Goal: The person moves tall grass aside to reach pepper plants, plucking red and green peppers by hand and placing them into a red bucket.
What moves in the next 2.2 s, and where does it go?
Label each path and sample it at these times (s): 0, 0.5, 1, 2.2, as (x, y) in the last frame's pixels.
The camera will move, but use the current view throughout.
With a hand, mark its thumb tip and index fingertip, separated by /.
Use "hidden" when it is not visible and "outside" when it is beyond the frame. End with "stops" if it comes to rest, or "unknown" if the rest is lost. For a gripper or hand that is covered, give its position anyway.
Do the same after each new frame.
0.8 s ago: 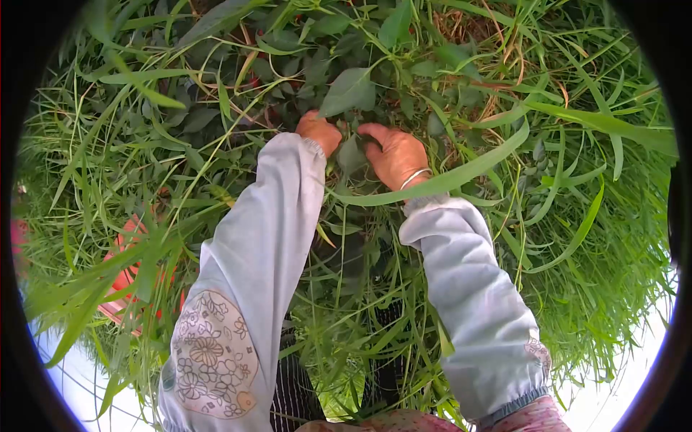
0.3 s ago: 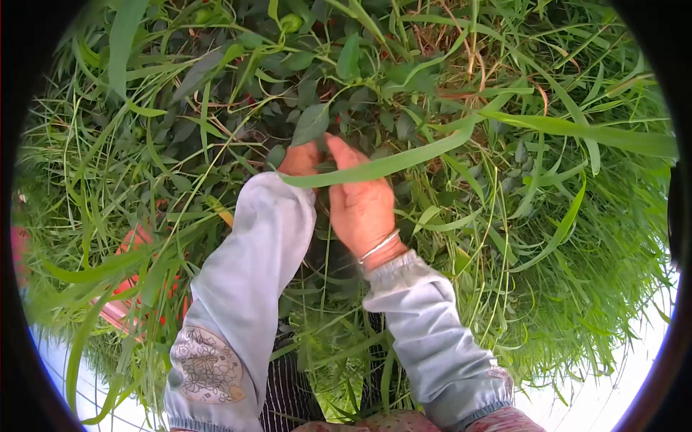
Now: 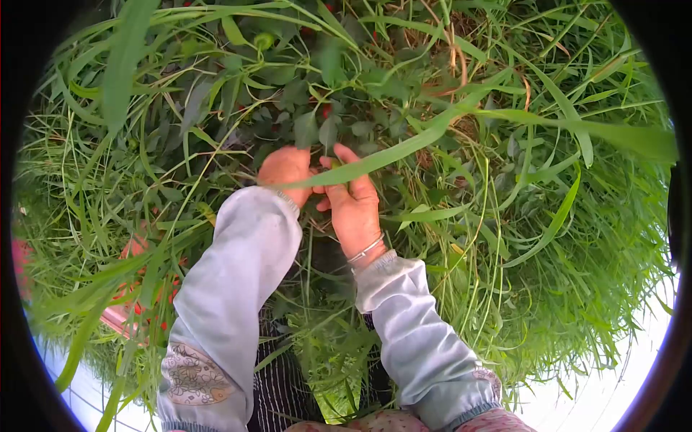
bunch of red and green peppers: hidden (291, 233) (305, 278) (266, 221)
left hand: (311, 170)/(308, 162) (299, 200)/(293, 185) (307, 266)/(304, 258) (274, 232)/(262, 210)
right hand: (328, 181)/(336, 147) (316, 170)/(308, 142) (365, 144)/(360, 135) (365, 239)/(334, 221)

